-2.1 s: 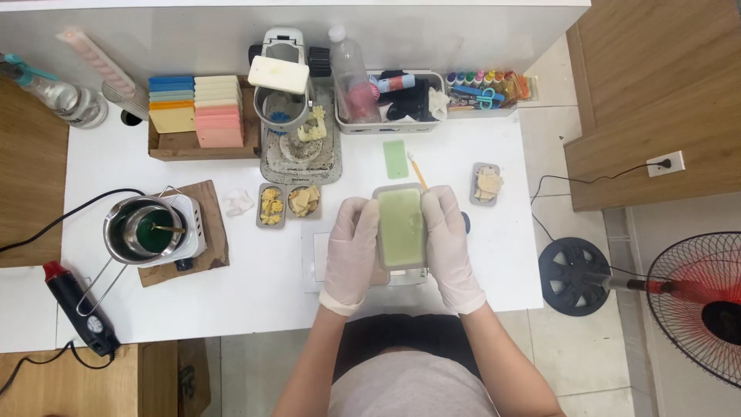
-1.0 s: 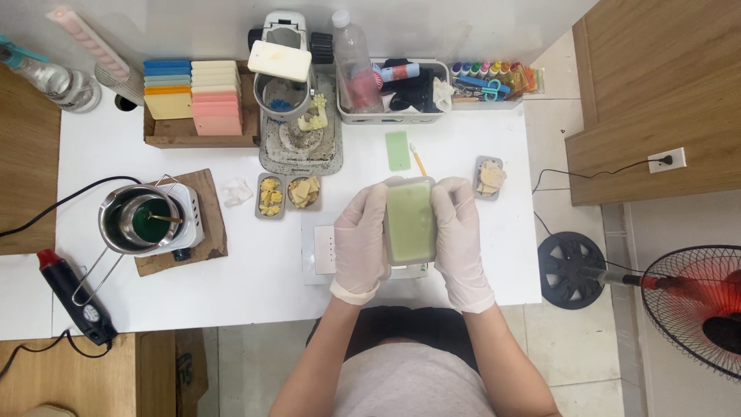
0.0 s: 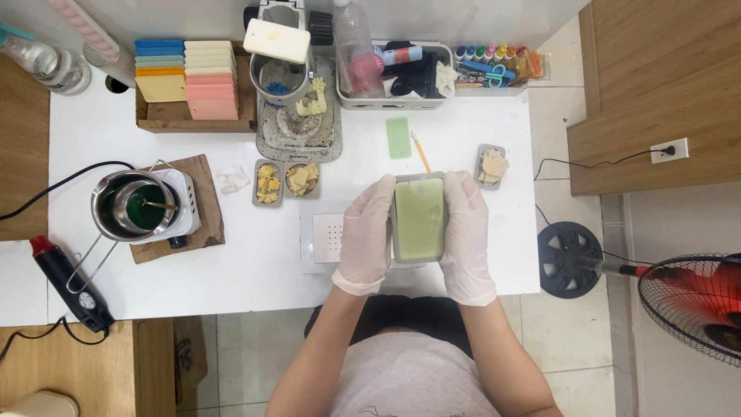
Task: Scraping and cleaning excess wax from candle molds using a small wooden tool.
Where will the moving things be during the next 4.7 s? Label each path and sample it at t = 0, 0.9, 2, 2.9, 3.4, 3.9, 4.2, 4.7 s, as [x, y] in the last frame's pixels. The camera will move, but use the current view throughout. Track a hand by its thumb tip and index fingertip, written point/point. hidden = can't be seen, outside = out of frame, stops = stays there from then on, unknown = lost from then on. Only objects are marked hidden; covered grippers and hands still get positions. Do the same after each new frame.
grey mold with green wax tablet: [419, 218] [410, 208] [395, 221] [394, 233] [397, 236] [415, 236] [407, 226] [406, 202]
left hand: [385, 185]/[403, 182] [364, 188]/[388, 177] [341, 187]/[385, 193] [362, 198]/[404, 205] [363, 199]/[402, 204] [378, 204]/[393, 210] [375, 201]/[399, 206] [372, 202]/[386, 195]
right hand: [450, 177]/[440, 192] [457, 172]/[426, 176] [439, 192]/[432, 203] [432, 205]/[418, 202] [434, 206]/[416, 204] [448, 196]/[429, 200] [444, 186]/[427, 193] [437, 194]/[420, 199]

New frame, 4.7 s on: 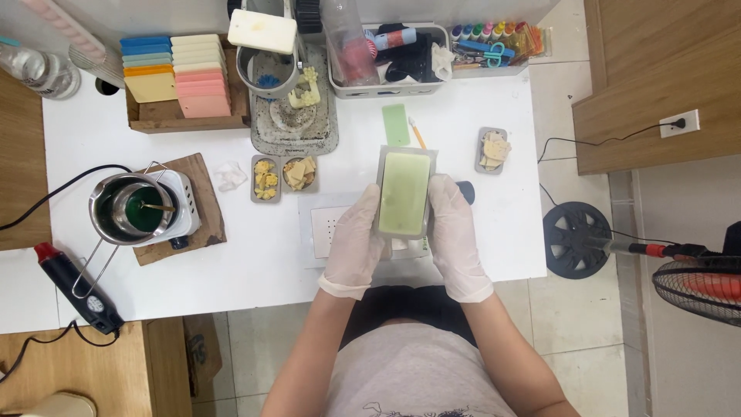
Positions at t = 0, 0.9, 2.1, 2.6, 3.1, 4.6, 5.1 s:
grey mold with green wax tablet: [405, 192] [409, 199] [410, 207] [413, 210] [410, 205] [405, 197] [411, 194]
left hand: [370, 193]/[384, 185] [371, 183]/[392, 177] [371, 177]/[398, 180] [379, 183]/[402, 180] [378, 183]/[400, 176] [379, 177]/[395, 170] [385, 174]/[400, 164]
right hand: [436, 183]/[419, 189] [442, 183]/[419, 195] [440, 182]/[418, 178] [437, 183]/[413, 178] [437, 181]/[414, 183] [425, 172]/[408, 177] [422, 175]/[407, 168]

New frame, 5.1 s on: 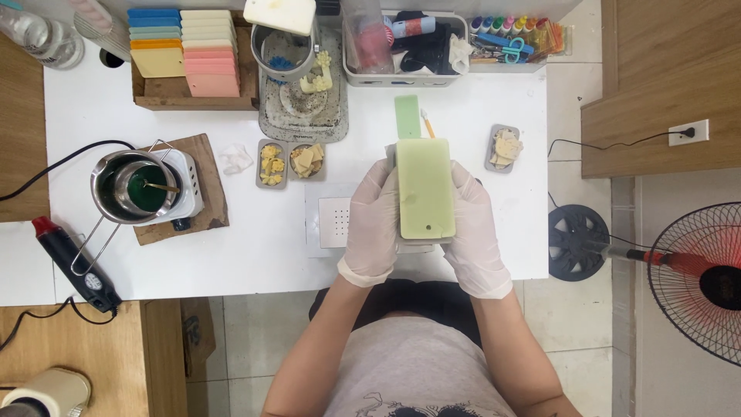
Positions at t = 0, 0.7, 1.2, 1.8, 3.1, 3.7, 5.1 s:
grey mold with green wax tablet: [424, 191] [424, 188] [425, 186] [446, 145] hidden hidden [305, 201]
left hand: [398, 169]/[414, 159] [408, 174]/[416, 164] [410, 171]/[415, 152] [426, 116]/[432, 101] unknown
right hand: [436, 172]/[421, 163] [438, 173]/[424, 155] [438, 167]/[423, 148] [469, 117]/[443, 106] unknown

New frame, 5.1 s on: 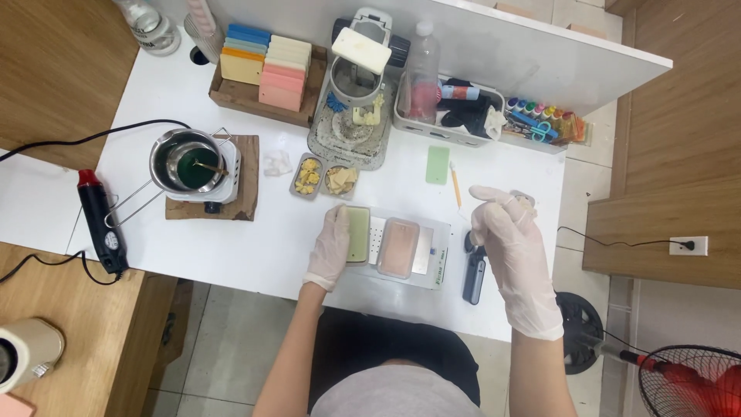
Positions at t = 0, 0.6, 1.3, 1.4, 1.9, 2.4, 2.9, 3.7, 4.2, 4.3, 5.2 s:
grey mold with green wax tablet: [355, 234] [329, 235] stops
orange-handled scraping tool: [456, 188] [456, 188] [456, 188] [456, 188] [456, 188] [456, 188] [437, 166] [363, 259] [278, 255] [287, 253] [294, 270]
left hand: [341, 212]/[344, 206] [344, 217]/[332, 204] [223, 262]/[280, 228] [213, 274]/[276, 239] [207, 288]/[260, 252] [190, 288]/[262, 254] [187, 291]/[263, 256] [285, 236]/[353, 217] [208, 231]/[286, 199] [229, 234]/[302, 199] [307, 238]/[317, 222]
right hand: [492, 208]/[473, 194] [454, 215]/[437, 204] [406, 215]/[380, 201] [404, 213]/[379, 202] [463, 180]/[443, 175] [445, 174]/[453, 169] [439, 183]/[453, 175] [390, 280]/[403, 236] [417, 246]/[387, 237] [397, 238]/[363, 232] [342, 305]/[329, 271]

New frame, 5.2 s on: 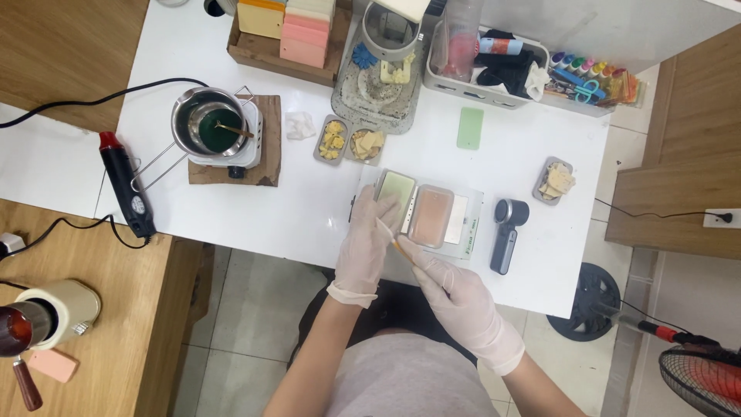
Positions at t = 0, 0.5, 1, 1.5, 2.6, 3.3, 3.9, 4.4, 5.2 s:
orange-handled scraping tool: [397, 243] [397, 252] [395, 250] [412, 240] [404, 252] [419, 238] [413, 242] [444, 228] hidden
left hand: [371, 203]/[373, 185] [359, 208]/[362, 195] [368, 210]/[364, 195] [373, 212]/[374, 195] [381, 215]/[334, 178] [385, 222]/[334, 176] [389, 222]/[337, 179] [368, 221]/[334, 186] [312, 240]/[305, 220]
right hand: [417, 274]/[405, 240] [407, 285]/[398, 251] [402, 284]/[394, 249] [410, 271]/[403, 239] [412, 287]/[397, 252] [419, 271]/[408, 238] [415, 273]/[404, 242] [427, 252]/[427, 219] [466, 181]/[401, 199]

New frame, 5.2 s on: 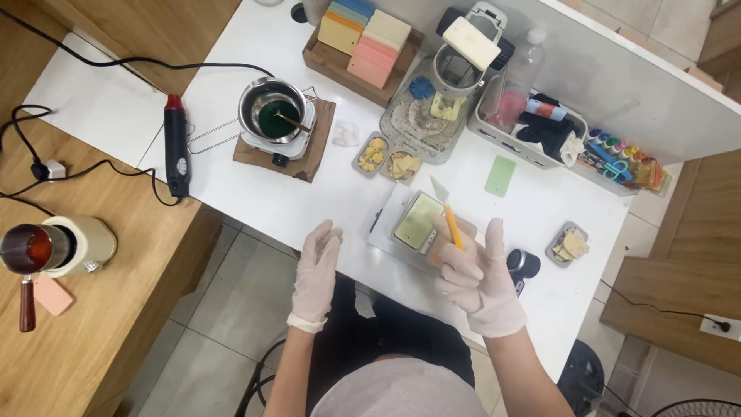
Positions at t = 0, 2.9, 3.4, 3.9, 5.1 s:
grey mold with green wax tablet: [419, 220] [419, 220] [419, 220] [419, 220] [445, 227]
orange-handled scraping tool: [452, 224] [403, 220] [509, 242] [547, 222] [566, 247]
right hand: [498, 222]/[435, 224] [413, 221]/[387, 215] [529, 245]/[489, 230] [570, 223]/[524, 218] [586, 252]/[538, 242]

